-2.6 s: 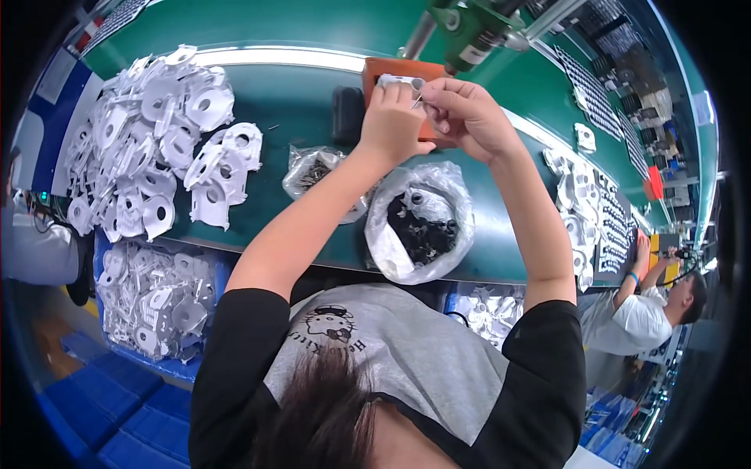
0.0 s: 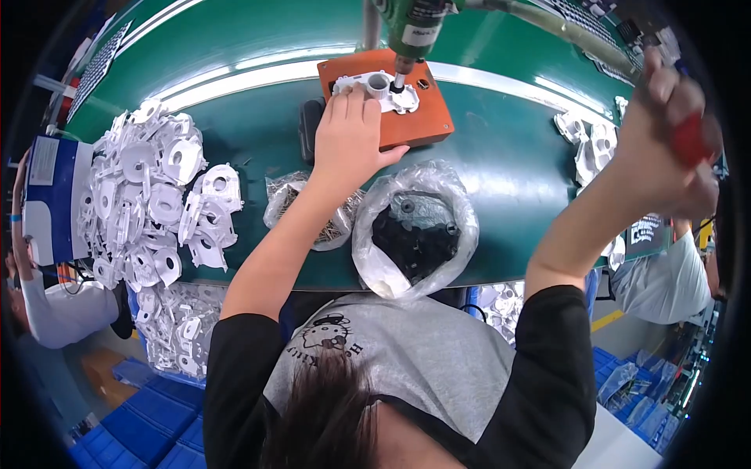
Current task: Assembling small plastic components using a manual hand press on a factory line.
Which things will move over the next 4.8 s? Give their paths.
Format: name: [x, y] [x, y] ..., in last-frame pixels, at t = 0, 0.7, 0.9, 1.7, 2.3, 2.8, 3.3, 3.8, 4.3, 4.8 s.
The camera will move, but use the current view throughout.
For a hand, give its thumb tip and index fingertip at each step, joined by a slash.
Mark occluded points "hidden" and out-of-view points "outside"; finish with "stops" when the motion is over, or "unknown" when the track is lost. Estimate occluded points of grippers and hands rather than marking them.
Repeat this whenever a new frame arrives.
metal press lever with red grip: [610, 56] [552, 109] outside hidden hidden hidden hidden hidden hidden hidden
white plastic housing with black wheel: [375, 94] [383, 90] [383, 87] [277, 109] [258, 157] [201, 212] [285, 204] [288, 212] [281, 216] [294, 129]
white plastic housing with tube: hidden hidden hidden [576, 129] [511, 147] stops
left hand: [397, 146]/[372, 97] [377, 100]/[371, 67] [377, 90]/[375, 51] [294, 115]/[274, 67] [279, 161]/[259, 80] [240, 171]/[273, 132] [343, 200]/[280, 144] [350, 199]/[289, 145] [347, 197]/[287, 143] [323, 124]/[279, 98]
right hand: [707, 162]/[703, 122] [606, 230]/[574, 208] unknown

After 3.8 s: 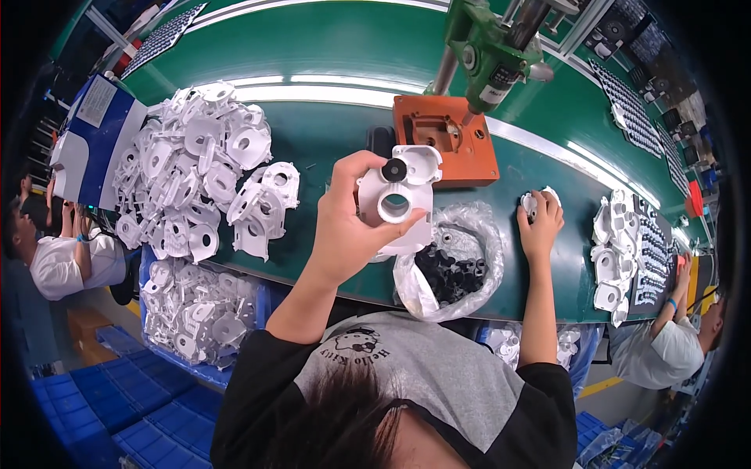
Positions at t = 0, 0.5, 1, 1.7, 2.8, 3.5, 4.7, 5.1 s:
white plastic housing with black wheel: [397, 202] [395, 201] [386, 146] [530, 93] stops
white plastic housing with tube: [538, 204] [538, 205] [539, 208] [538, 205] [423, 215] [451, 207] [443, 134] [439, 134]
flat white plastic cover plate: [251, 236] [251, 236] [251, 236] [251, 236] [403, 217] [433, 211] hidden hidden
small black plastic wheel: hidden hidden hidden hidden hidden hidden [500, 213] [458, 134]
left hand: [417, 215]/[380, 157] [416, 212]/[377, 155] [395, 150]/[361, 118] [236, 222]/[219, 199] [390, 212]/[386, 185] [431, 233]/[421, 204] [431, 146]/[423, 116] [440, 177]/[434, 137]

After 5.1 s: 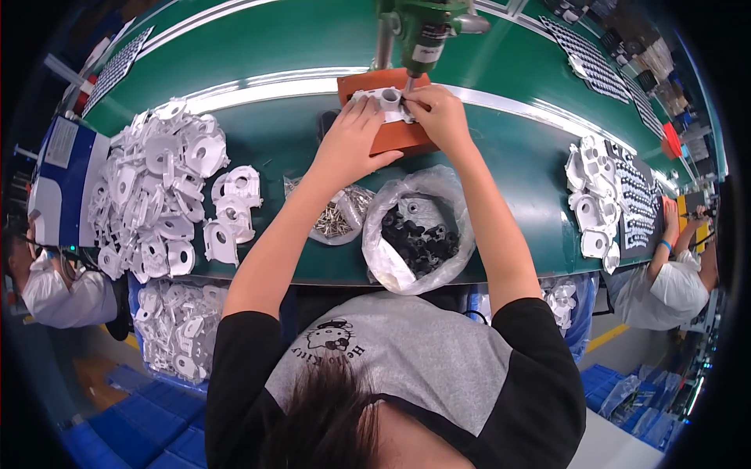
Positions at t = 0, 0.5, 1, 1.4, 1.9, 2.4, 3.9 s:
left hand: [394, 148]/[381, 109] [395, 149]/[379, 110] [366, 117]/[377, 114] [372, 117]/[376, 112] [400, 142]/[381, 108] [405, 142]/[381, 116] [408, 146]/[385, 116]
right hand: [409, 102]/[407, 93] [412, 104]/[408, 96] [399, 121]/[401, 114] [327, 211]/[327, 205] [404, 130]/[404, 130] [409, 93]/[413, 90] [410, 93]/[413, 82]

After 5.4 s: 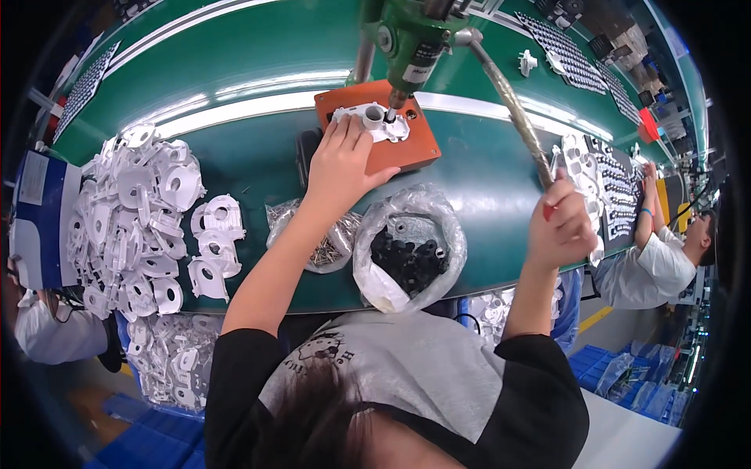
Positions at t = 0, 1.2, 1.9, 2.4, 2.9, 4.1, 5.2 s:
white plastic housing with tube: [372, 122] [288, 79] [465, 89] stops
white plastic housing with tube: hidden hidden [575, 147] [414, 190] [337, 208] [357, 180] [370, 123]
flat white plastic cover plate: [208, 279] hidden [203, 269] [257, 209] [313, 219] hidden hidden
left hand: [393, 169]/[363, 132] [262, 78]/[247, 58] [240, 245]/[209, 217] [285, 198]/[250, 163] [313, 223]/[305, 178] [334, 162]/[331, 159] [380, 178]/[368, 130]
right hand: [583, 224]/[561, 235] [520, 109]/[530, 102] [566, 152]/[586, 143] [431, 221]/[412, 179] [332, 275]/[335, 195] [408, 224]/[410, 205] [425, 163]/[413, 155]

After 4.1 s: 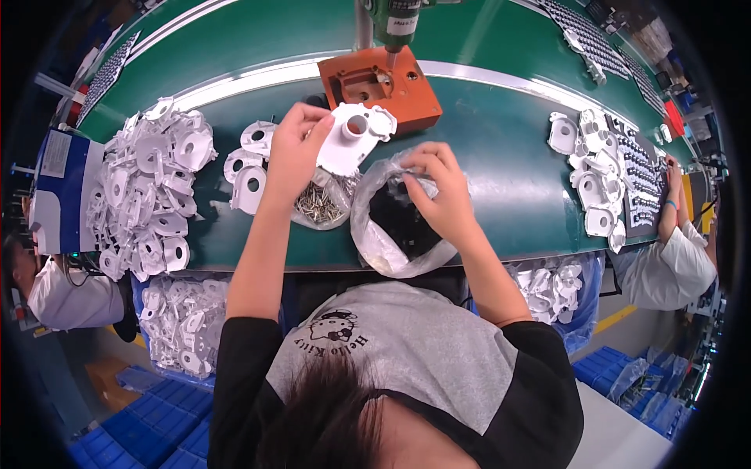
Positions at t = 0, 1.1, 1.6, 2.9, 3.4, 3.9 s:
white plastic housing with tube: [354, 136] [370, 85] [365, 86] [370, 86] stops
small black plastic wheel: hidden [417, 121] [383, 81] [376, 80] stops
left hand: [331, 118]/[329, 117] [383, 139]/[367, 91] [381, 140]/[370, 95] [375, 133]/[371, 91] stops
right hand: [405, 180]/[406, 159] [425, 122]/[414, 115] [396, 88]/[389, 77] [340, 210]/[338, 205] [339, 198]/[341, 192] [402, 71]/[404, 65]

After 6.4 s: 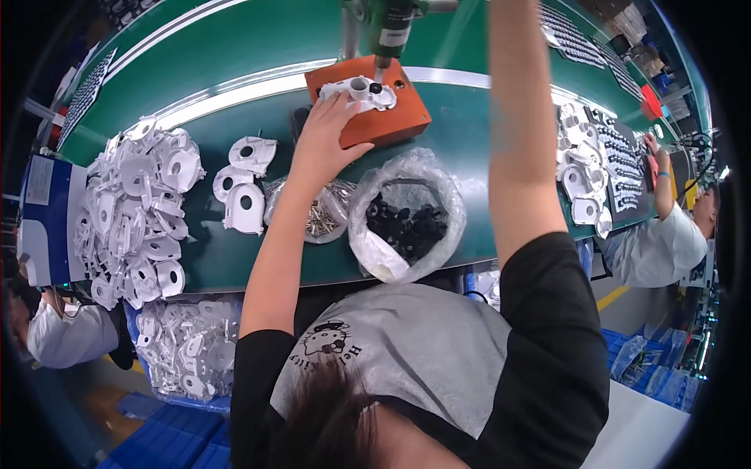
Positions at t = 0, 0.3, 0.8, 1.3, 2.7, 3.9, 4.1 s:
white plastic housing with tube: [358, 95] [362, 94] [384, 91] [262, 57] [257, 33] stops
white plastic housing with tube: [547, 136] [547, 136] [550, 139] [550, 128] [353, 169] [368, 96] [376, 98]
flat white plastic cover plate: [244, 208] [244, 208] [244, 208] [244, 208] [336, 176] hidden hidden
small black plastic wheel: [375, 88] [375, 88] [395, 86] hidden hidden hidden hidden
left hand: [365, 144]/[356, 102] [367, 147]/[355, 103] [378, 105]/[372, 73] [264, 59]/[259, 57] [321, 192]/[329, 176] [346, 72]/[340, 58] [363, 104]/[342, 84]

